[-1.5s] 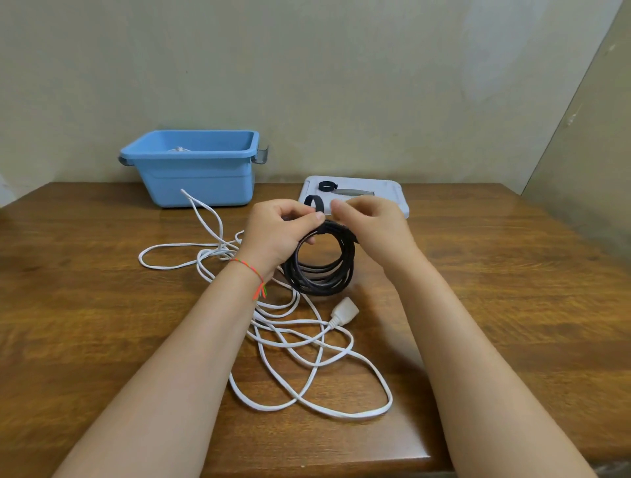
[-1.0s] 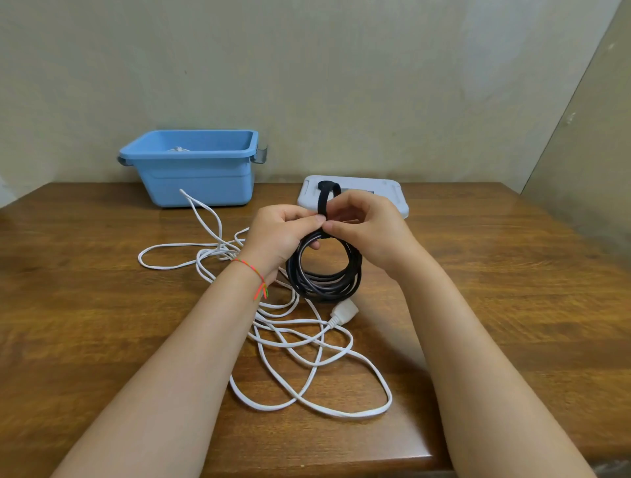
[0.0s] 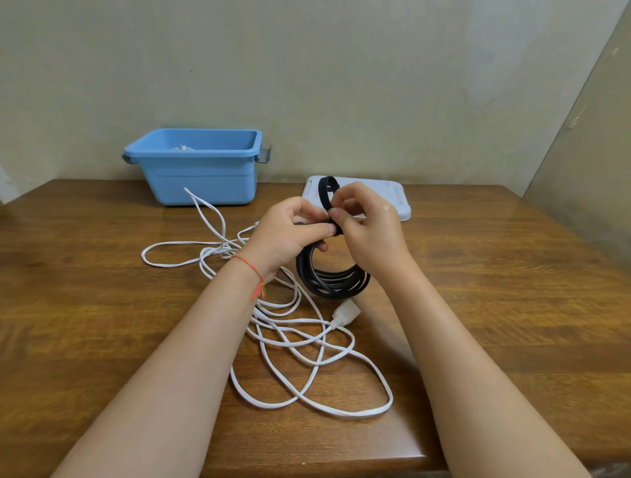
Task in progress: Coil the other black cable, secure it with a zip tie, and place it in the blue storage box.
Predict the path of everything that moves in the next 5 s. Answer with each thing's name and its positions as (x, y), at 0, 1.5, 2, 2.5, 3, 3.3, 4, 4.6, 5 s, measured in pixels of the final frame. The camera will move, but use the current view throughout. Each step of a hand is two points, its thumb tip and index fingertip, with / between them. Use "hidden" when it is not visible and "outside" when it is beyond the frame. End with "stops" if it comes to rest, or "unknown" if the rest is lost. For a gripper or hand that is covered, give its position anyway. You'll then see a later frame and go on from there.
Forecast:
coiled black cable: (333, 263) (340, 265) (345, 267) (342, 266) (318, 250) (314, 252) (314, 253) (330, 266) (331, 271)
black cable tie strap: (326, 198) (349, 227) (356, 233) (345, 230) (312, 219) (311, 219) (312, 220) (339, 228) (345, 227)
left hand: (330, 230)/(324, 220) (345, 241)/(345, 221) (352, 241)/(352, 222) (345, 245)/(337, 225) (318, 230)/(304, 220) (315, 231)/(301, 221) (305, 227)/(302, 221) (327, 241)/(328, 231) (332, 246)/(333, 235)
right hand: (335, 209)/(333, 207) (347, 225)/(341, 228) (346, 233)/(341, 239) (346, 236)/(340, 242) (312, 248)/(324, 240) (319, 247)/(315, 242) (326, 226)/(317, 230) (345, 215)/(346, 209) (345, 221)/(350, 209)

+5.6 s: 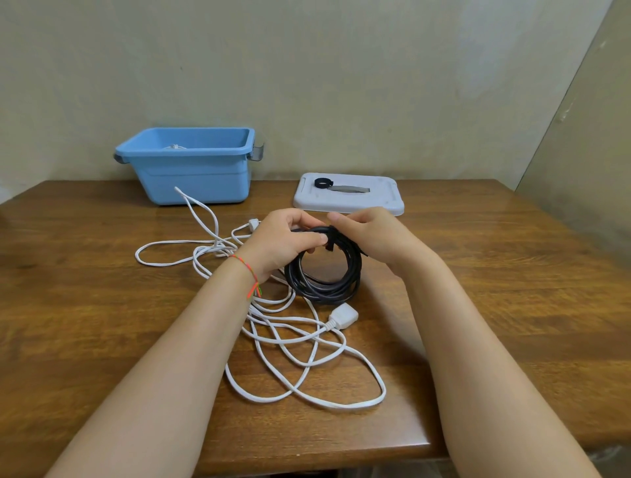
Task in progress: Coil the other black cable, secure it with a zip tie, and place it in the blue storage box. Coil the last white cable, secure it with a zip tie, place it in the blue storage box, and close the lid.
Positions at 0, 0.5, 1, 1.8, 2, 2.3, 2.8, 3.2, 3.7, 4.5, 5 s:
coiled black cable: (323, 266) (312, 266) (319, 262) (313, 192) (272, 152) (226, 111) (208, 143) (218, 152) (223, 151) (217, 150) (217, 150)
black cable tie strap: (330, 237) (314, 234) (335, 232) hidden hidden hidden hidden hidden hidden hidden hidden
long white extension cable: (276, 315) (276, 315) (276, 315) (276, 315) (276, 315) (276, 315) (276, 315) (276, 315) (276, 315) (291, 288) (303, 284)
left hand: (322, 239)/(323, 228) (309, 237)/(311, 238) (325, 236)/(331, 224) (281, 169)/(289, 150) (216, 157)/(222, 134) (191, 152)/(192, 148) (196, 140)/(201, 142) (211, 154)/(206, 173) (199, 144)/(200, 159) (269, 247)/(289, 238) (312, 270)/(302, 254)
right hand: (326, 218)/(324, 236) (314, 241)/(314, 232) (326, 238)/(327, 249) (313, 181)/(310, 192) (271, 138)/(272, 153) (226, 91)/(233, 113) (217, 152)/(229, 158) (234, 146)/(243, 163) (235, 137)/(242, 156) (280, 277)/(291, 282) (350, 235)/(347, 227)

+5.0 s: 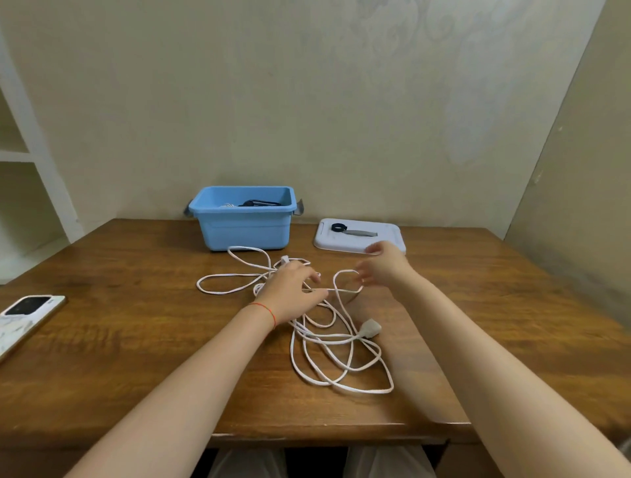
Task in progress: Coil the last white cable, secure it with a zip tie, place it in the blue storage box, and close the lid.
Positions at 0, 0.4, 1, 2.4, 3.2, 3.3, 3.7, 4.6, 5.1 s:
long white extension cable: (315, 315) (311, 311) (322, 293) (318, 312) (314, 276) (314, 280) (334, 285) (310, 277) (319, 303)
left hand: (334, 295)/(325, 283) (326, 288)/(312, 279) (318, 265)/(321, 264) (318, 256)/(326, 267) (276, 239)/(257, 225) (285, 246)/(261, 222) (334, 283)/(339, 264) (289, 236)/(301, 249) (349, 249)/(355, 239)
right hand: (362, 270)/(360, 264) (353, 320)/(354, 314) (380, 246)/(371, 242) (320, 246)/(317, 267) (376, 206)/(360, 218) (363, 209)/(350, 224) (357, 225)/(348, 237) (375, 198)/(368, 217) (358, 187)/(352, 208)

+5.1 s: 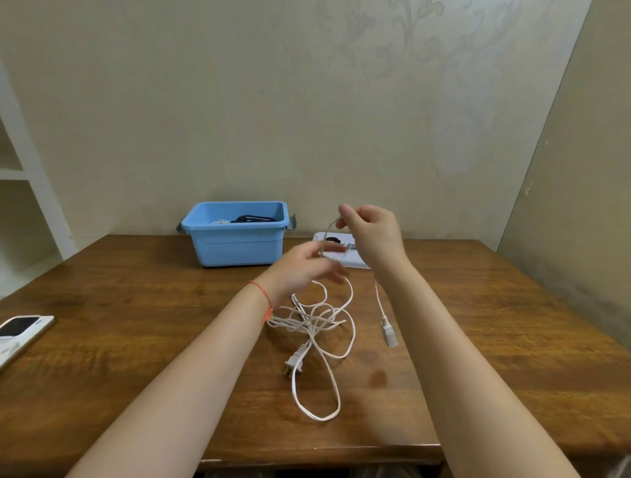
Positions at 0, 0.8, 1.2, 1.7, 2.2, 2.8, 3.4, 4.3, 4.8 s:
long white extension cable: (314, 317) (334, 264) (319, 290) (308, 271) (329, 293) (319, 297) (309, 287) (289, 286) (301, 299)
left hand: (338, 266)/(344, 256) (325, 242)/(313, 248) (330, 271)/(330, 264) (249, 261)/(249, 244) (338, 258)/(345, 269) (342, 291)/(330, 272) (305, 255)/(312, 269) (282, 260)/(284, 273) (308, 265)/(311, 276)
right hand: (346, 205)/(340, 226) (339, 230)/(344, 242) (331, 253)/(335, 259) (379, 229)/(378, 232) (351, 227)/(348, 228) (336, 264)/(331, 272) (345, 245)/(348, 269) (387, 252)/(387, 263) (328, 283)/(320, 284)

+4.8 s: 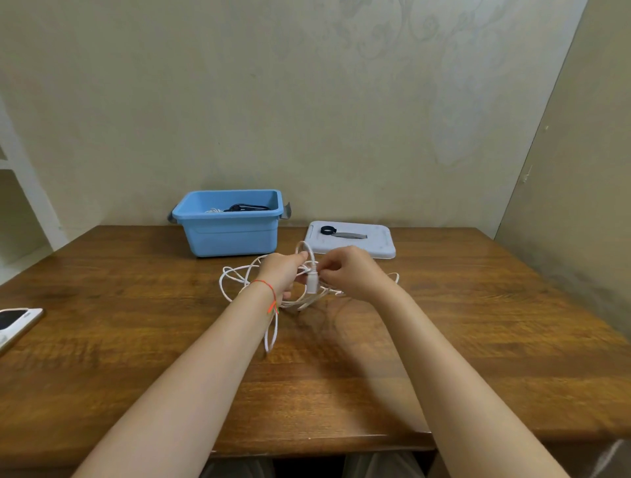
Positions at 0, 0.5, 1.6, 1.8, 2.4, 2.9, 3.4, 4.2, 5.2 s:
long white extension cable: (296, 289) (301, 283) (297, 284) (299, 287) (311, 283) (289, 272) (292, 266) (290, 271) (287, 273)
left hand: (303, 254)/(305, 265) (304, 253)/(301, 265) (273, 246)/(277, 248) (276, 255)/(288, 253) (310, 294)/(313, 270) (289, 233)/(289, 222) (293, 271)/(287, 271) (271, 230)/(282, 231) (261, 244)/(264, 259)
right hand: (323, 271)/(315, 273) (354, 270)/(355, 275) (374, 243)/(366, 237) (336, 282)/(329, 284) (309, 289)/(323, 305) (334, 229)/(329, 239) (391, 202)/(383, 216) (361, 267)/(369, 269) (349, 271)/(356, 273)

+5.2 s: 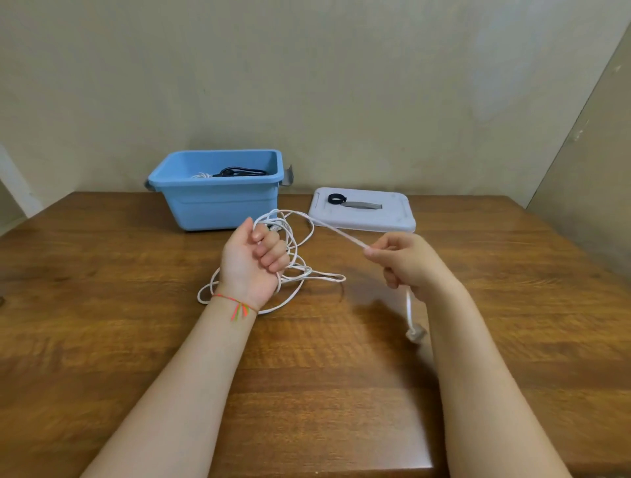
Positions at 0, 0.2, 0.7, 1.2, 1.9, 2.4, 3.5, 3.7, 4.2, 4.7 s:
long white extension cable: (288, 256) (291, 261) (296, 255) (299, 257) (299, 254) (300, 271) (292, 270) (317, 271) (329, 270) (332, 264)
left hand: (255, 220)/(259, 240) (303, 223)/(309, 253) (328, 254)/(296, 273) (283, 219)/(270, 251) (293, 215)/(316, 243) (297, 219)/(300, 258) (295, 218)/(297, 241) (313, 230)/(289, 255) (296, 240)/(278, 256) (271, 234)/(259, 249)
right hand: (364, 252)/(373, 256) (314, 299)/(322, 301) (350, 240)/(350, 237) (368, 233)/(363, 238) (329, 241)/(319, 250) (311, 245)/(304, 264) (353, 238)/(339, 237) (331, 253)/(310, 229) (426, 232)/(422, 225) (321, 278)/(317, 269)

